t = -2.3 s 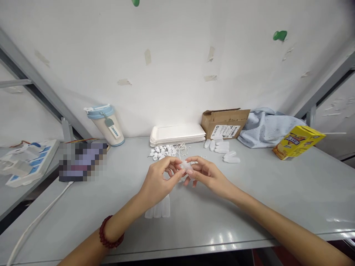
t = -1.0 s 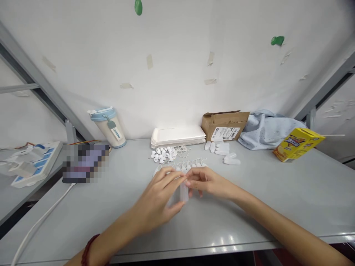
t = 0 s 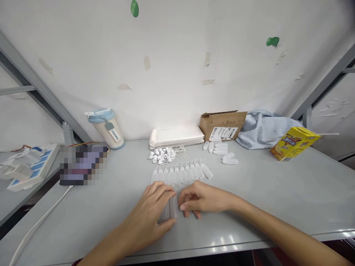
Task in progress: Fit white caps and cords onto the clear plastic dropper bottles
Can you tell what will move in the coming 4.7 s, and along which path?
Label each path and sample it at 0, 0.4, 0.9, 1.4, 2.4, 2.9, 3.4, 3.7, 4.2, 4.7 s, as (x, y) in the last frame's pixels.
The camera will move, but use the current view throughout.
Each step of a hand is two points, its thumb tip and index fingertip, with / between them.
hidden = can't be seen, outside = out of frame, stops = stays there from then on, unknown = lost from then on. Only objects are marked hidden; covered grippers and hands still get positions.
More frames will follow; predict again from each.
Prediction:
clear plastic dropper bottle: (206, 146) (206, 146) (206, 146) hidden hidden hidden hidden hidden (203, 152) (191, 160)
left hand: (172, 217)/(179, 199) (171, 216)/(178, 196) (174, 176)/(176, 168) (175, 156)/(177, 155) (172, 161)/(174, 150) (173, 164)/(175, 153) (174, 165)/(177, 154) (174, 165)/(177, 154) (174, 165)/(178, 155) (177, 168)/(181, 157)
right hand: (181, 210)/(181, 214) (181, 209)/(178, 210) (186, 180)/(186, 184) (207, 152)/(202, 148) (204, 152)/(203, 145) (203, 151)/(201, 149) (211, 154)/(200, 149) (210, 154)/(199, 150) (209, 154)/(201, 152) (194, 163)/(190, 158)

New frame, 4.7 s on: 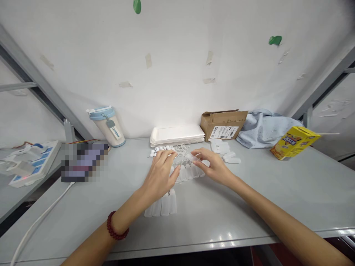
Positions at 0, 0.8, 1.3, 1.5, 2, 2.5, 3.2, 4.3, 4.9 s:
clear plastic dropper bottle: (192, 157) (189, 160) (189, 162) (188, 162) (190, 165) (189, 168) (189, 168) (184, 196) (181, 206)
thin white cord: (178, 154) (184, 159) (183, 157) (183, 157) (184, 157) (187, 157) (187, 157) hidden hidden
left hand: (178, 166)/(182, 155) (182, 169)/(188, 163) (181, 169)/(186, 163) (181, 170)/(186, 167) (182, 168)/(184, 159) (189, 175)/(191, 161) (188, 174)/(191, 162) (185, 203)/(189, 187) (182, 213)/(185, 197)
right hand: (194, 161)/(191, 156) (193, 163)/(185, 156) (192, 164)/(185, 158) (191, 165)/(185, 159) (193, 163)/(186, 157) (192, 165)/(184, 159) (192, 166)/(183, 159) (183, 192)/(186, 199) (182, 199)/(194, 206)

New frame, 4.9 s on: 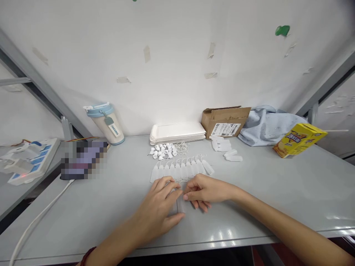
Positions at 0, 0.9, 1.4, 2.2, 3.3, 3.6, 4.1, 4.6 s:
clear plastic dropper bottle: (214, 146) (214, 146) (214, 146) hidden (211, 149) (210, 148) (197, 159) (191, 163)
thin white cord: hidden hidden hidden hidden (179, 148) (179, 150) (185, 162) (186, 162)
left hand: (182, 212)/(185, 195) (179, 211)/(184, 195) (184, 212)/(185, 193) (181, 152)/(186, 155) (164, 157)/(181, 153) (170, 159)/(181, 153) (182, 164)/(187, 166) (185, 166)/(187, 166)
right hand: (183, 198)/(194, 205) (184, 199)/(191, 205) (185, 199)/(192, 204) (218, 147)/(211, 145) (214, 150)/(207, 148) (209, 151)/(206, 147) (196, 158)/(195, 156) (193, 163)/(191, 161)

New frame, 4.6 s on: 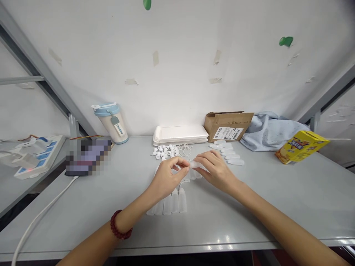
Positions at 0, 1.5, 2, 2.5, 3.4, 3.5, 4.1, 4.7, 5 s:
clear plastic dropper bottle: (196, 165) (196, 167) (196, 167) (193, 166) (195, 177) (194, 180) (193, 204) (190, 202) (190, 202)
left hand: (188, 167)/(190, 167) (192, 169)/(193, 165) (192, 168)/(192, 165) (194, 168)/(192, 170) (195, 180)/(197, 168) (195, 185)/(196, 172) (195, 216)/(191, 201) (192, 215)/(184, 200) (192, 214)/(184, 199)
right hand: (196, 165)/(194, 163) (198, 167)/(193, 165) (196, 169)/(191, 162) (195, 169)/(189, 165) (193, 168)/(185, 171) (193, 170)/(187, 176) (199, 200)/(199, 203) (199, 200)/(194, 200) (198, 201)/(195, 201)

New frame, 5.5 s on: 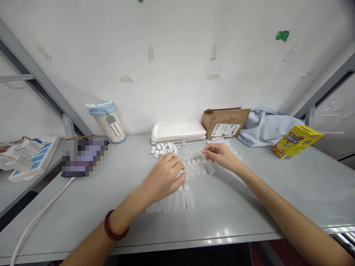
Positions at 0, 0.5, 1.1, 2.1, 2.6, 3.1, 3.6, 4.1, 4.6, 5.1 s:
clear plastic dropper bottle: (213, 143) (213, 143) (210, 144) (193, 154) (187, 164) (187, 166) (188, 168) (187, 165) (185, 165) (190, 168)
thin white cord: hidden hidden hidden (176, 151) (183, 159) (184, 159) (186, 162) (184, 159) (182, 159) hidden
left hand: (184, 174)/(184, 174) (171, 146)/(178, 145) unknown
right hand: (203, 152)/(204, 157) (216, 147)/(211, 143) (219, 149)/(210, 150) (198, 157)/(196, 161) (193, 166)/(192, 170) (192, 169)/(191, 172) (191, 170)/(187, 162) (191, 168)/(186, 161) (189, 166)/(187, 161) (188, 165)/(189, 162)

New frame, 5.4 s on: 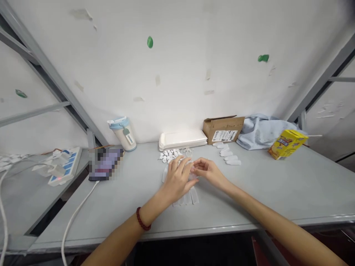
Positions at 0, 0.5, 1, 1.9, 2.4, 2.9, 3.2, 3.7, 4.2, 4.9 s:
clear plastic dropper bottle: (192, 174) (201, 190) (200, 198) (200, 194) stops
left hand: (196, 179)/(196, 165) (206, 202)/(203, 185) (207, 210)/(203, 193) (175, 162)/(177, 162) (206, 210)/(203, 191) (204, 209)/(203, 192) (203, 208)/(203, 192) (203, 208)/(204, 194) (183, 169)/(188, 168) (170, 161)/(181, 158)
right hand: (191, 171)/(193, 168) (201, 188)/(203, 186) (202, 192)/(204, 192) (209, 163)/(207, 164) (207, 175)/(199, 178) (207, 177)/(200, 181) (208, 178)/(200, 182) (208, 177)/(199, 182) (211, 164)/(204, 166) (230, 148)/(223, 148)

